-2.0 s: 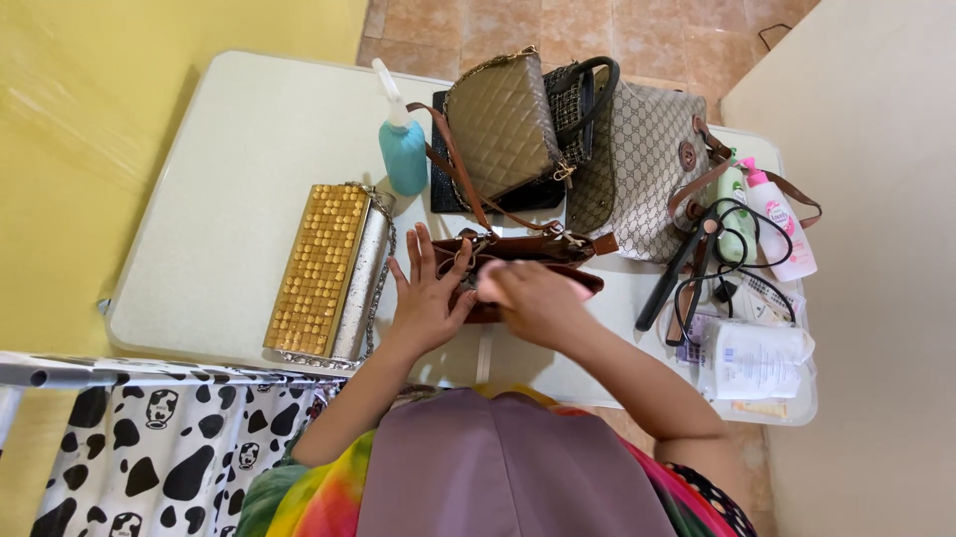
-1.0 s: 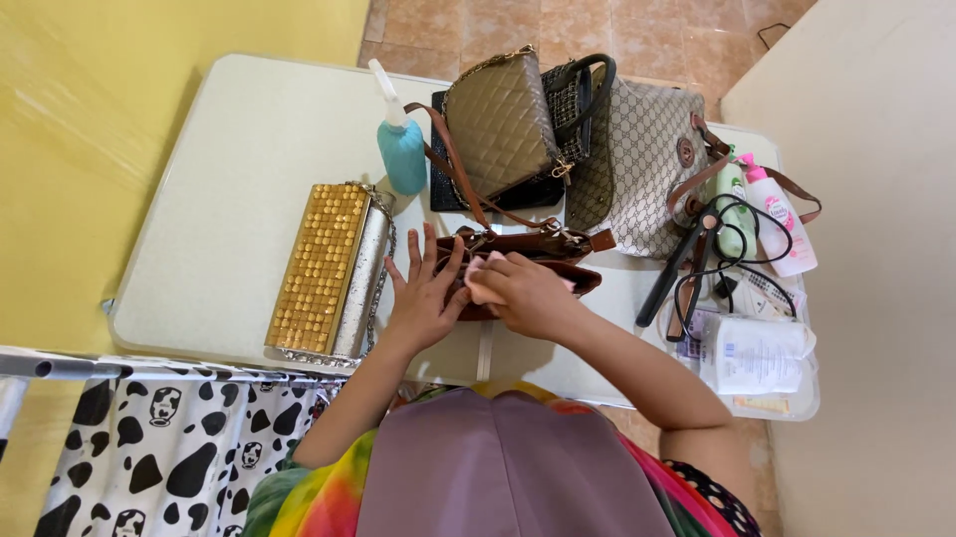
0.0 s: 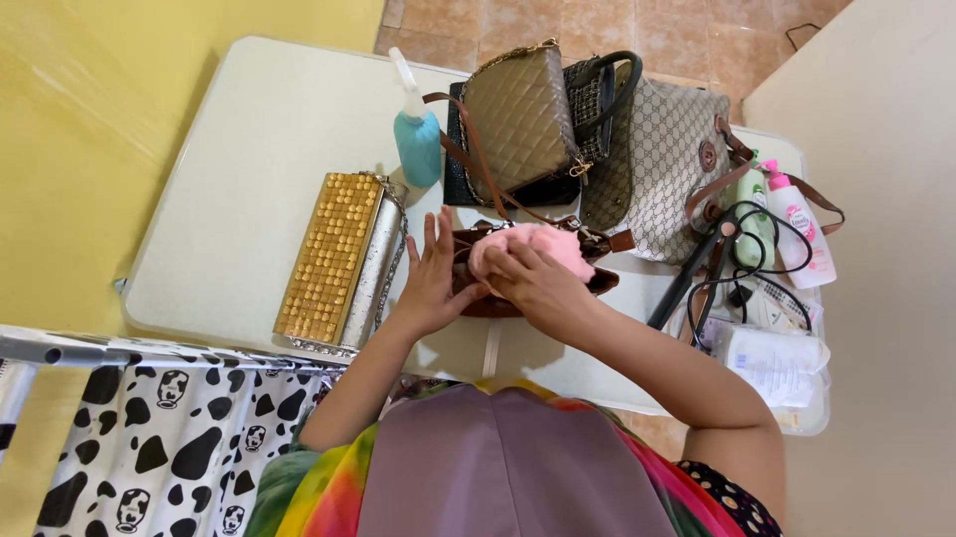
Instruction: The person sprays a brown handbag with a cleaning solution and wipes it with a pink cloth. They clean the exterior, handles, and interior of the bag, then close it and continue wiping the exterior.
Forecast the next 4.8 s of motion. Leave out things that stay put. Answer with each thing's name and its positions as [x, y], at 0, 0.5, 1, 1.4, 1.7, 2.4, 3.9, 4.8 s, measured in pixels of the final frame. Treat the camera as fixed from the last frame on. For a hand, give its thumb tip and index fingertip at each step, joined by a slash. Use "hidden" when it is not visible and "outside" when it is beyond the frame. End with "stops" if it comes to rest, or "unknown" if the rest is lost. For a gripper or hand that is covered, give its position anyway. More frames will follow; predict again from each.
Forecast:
pink cloth: [530, 251] [603, 268] [486, 259] [563, 271] [554, 274] [558, 276] [752, 224] [686, 251]
left hand: [491, 290]/[446, 216] [489, 287]/[473, 226] stops
right hand: [512, 289]/[490, 277] [616, 302]/[579, 283] [494, 281]/[465, 263] [602, 302]/[563, 285] [576, 292]/[545, 278] [588, 293]/[557, 278] [767, 229]/[800, 219] [676, 268]/[693, 245]

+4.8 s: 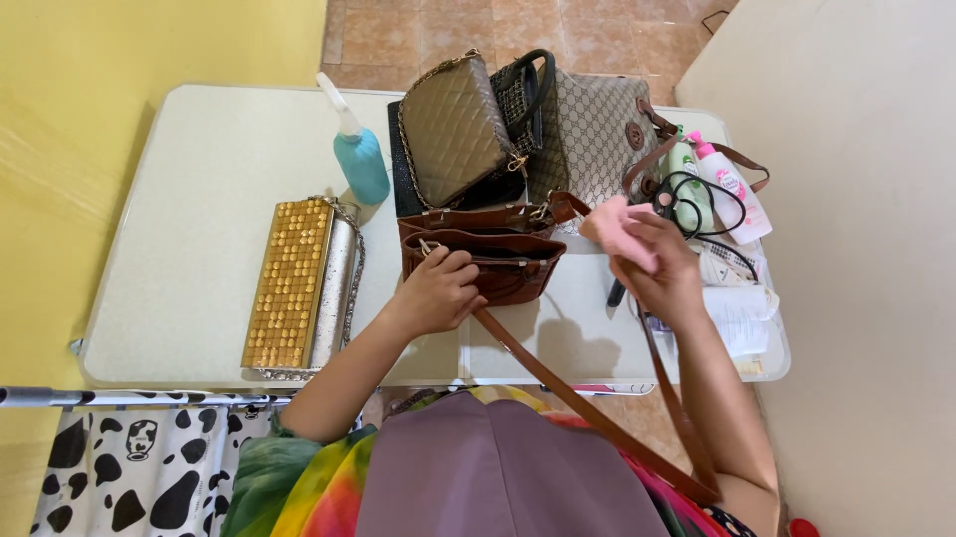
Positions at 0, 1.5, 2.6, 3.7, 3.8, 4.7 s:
brown leather handbag: [482, 257] [481, 260] [483, 271] [482, 279] stops
pink cloth: [621, 231] [571, 321] [449, 240] [433, 245] [445, 249] [445, 240]
left hand: [488, 298]/[468, 297] [433, 241]/[426, 226] [442, 256]/[427, 208] [453, 274]/[422, 208] [451, 272]/[421, 209] [444, 264]/[414, 206]
right hand: [616, 248]/[626, 225] [582, 326]/[551, 297] [457, 253]/[454, 235] [447, 252]/[430, 239] [468, 256]/[443, 245] [456, 244]/[450, 230]

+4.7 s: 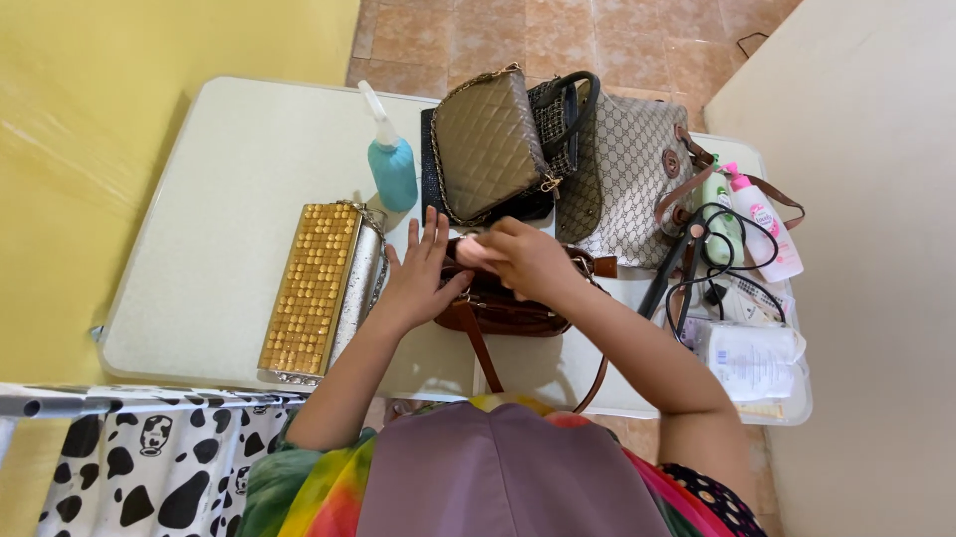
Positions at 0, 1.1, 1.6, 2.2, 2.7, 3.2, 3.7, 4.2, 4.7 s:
brown leather handbag: [505, 294] [510, 293] [516, 292] [515, 289] [512, 286] [516, 293] [511, 291] [517, 287] [520, 279]
pink cloth: [475, 252] [532, 271] [470, 259] [495, 262] [523, 266] [497, 241] [510, 242] [620, 195] [593, 234]
left hand: [472, 276]/[445, 216] [490, 318]/[451, 232] [485, 317]/[444, 235] [487, 313]/[445, 234] [484, 311]/[443, 232] [484, 313]/[445, 234] [484, 309]/[443, 238] [489, 310]/[445, 237] [492, 299]/[463, 256]
right hand: [486, 257]/[481, 243] [554, 282]/[537, 272] [487, 267]/[475, 256] [518, 269]/[502, 263] [549, 277]/[526, 269] [468, 288]/[464, 254] [520, 265]/[501, 248] [614, 208]/[620, 176] [596, 237]/[595, 214]

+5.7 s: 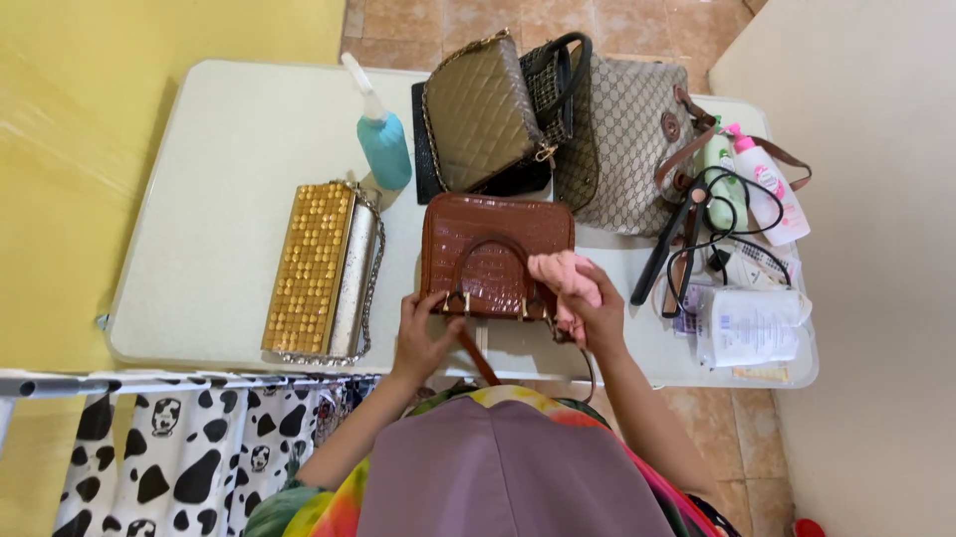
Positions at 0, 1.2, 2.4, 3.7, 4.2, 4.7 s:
pink cloth: [566, 283] [551, 262] [521, 293] [536, 296] [512, 287] [538, 298]
left hand: [460, 309]/[446, 290] [478, 318]/[465, 293] [495, 308]/[484, 295] stops
right hand: [563, 296]/[571, 265] [567, 261]/[552, 236] [510, 319]/[511, 245] [520, 312]/[538, 275] [499, 300]/[479, 285] [520, 308]/[560, 288]

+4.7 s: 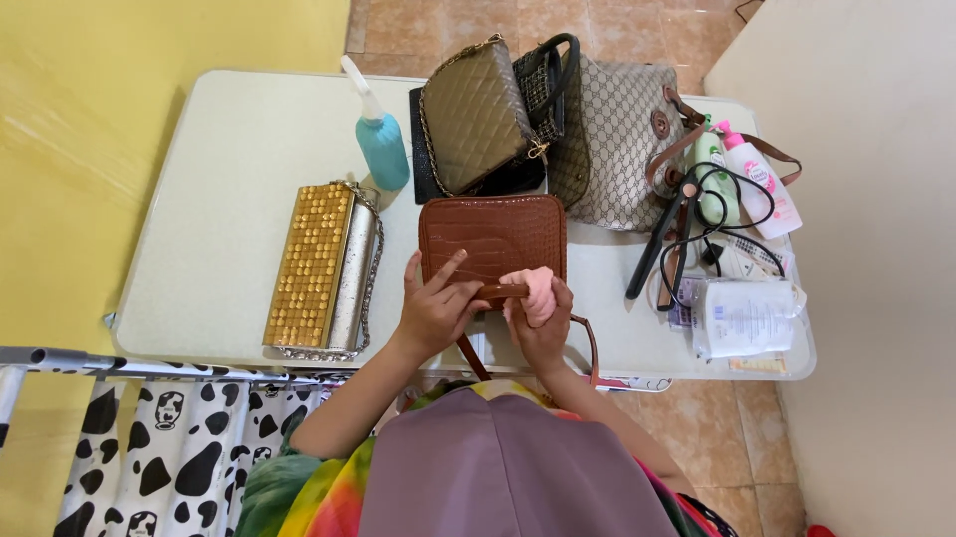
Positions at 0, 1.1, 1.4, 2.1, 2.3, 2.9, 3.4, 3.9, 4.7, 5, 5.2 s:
pink cloth: [533, 292] [535, 289] [510, 287] [538, 281] [513, 280] [522, 289] [530, 294] [476, 318] [478, 316] [485, 297] [511, 288]
left hand: [489, 300]/[481, 285] [496, 309]/[488, 292] [490, 305]/[478, 302] [477, 315]/[470, 294] [480, 316]/[471, 294] [512, 316]/[502, 280] [538, 319]/[525, 270] [489, 327]/[449, 300] [485, 316]/[457, 296] [498, 309]/[479, 281] [523, 298]/[516, 272]
right hand: [516, 303]/[555, 282] [524, 302]/[553, 279] [504, 300]/[484, 283] [526, 297]/[549, 262] [498, 293]/[480, 276] [552, 284]/[551, 230] [525, 286]/[522, 264] [529, 285]/[524, 260] [529, 288]/[524, 266] [526, 290]/[523, 267] [520, 289]/[523, 265]

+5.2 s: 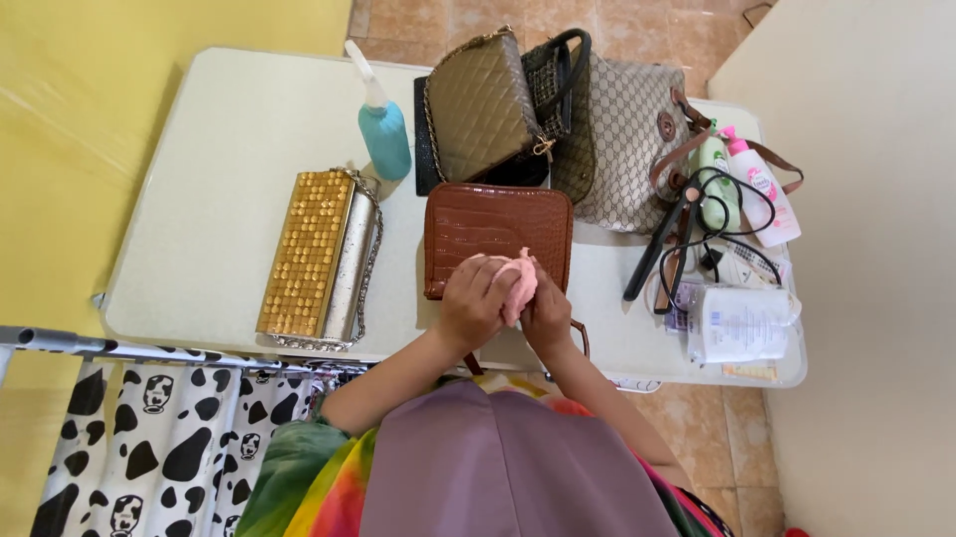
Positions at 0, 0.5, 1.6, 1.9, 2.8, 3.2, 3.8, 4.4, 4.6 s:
pink cloth: [514, 283] [476, 300] [481, 290] [502, 285] [467, 268] [495, 278] [482, 269] [497, 289] [495, 285]
left hand: [526, 294]/[520, 267] [488, 301]/[462, 279] [492, 290]/[476, 269] [514, 294]/[518, 276] [464, 276]/[437, 217] [461, 271]/[458, 227] [452, 246]/[453, 241] [457, 289]/[468, 265] [472, 283]/[479, 237]
right hand: [523, 284]/[525, 259] [532, 281]/[524, 261] [518, 285]/[513, 263] [522, 292]/[518, 276] [512, 282]/[509, 264] [516, 246]/[520, 232] [554, 229]/[528, 233] [526, 268]/[528, 262] [523, 262]/[522, 246]

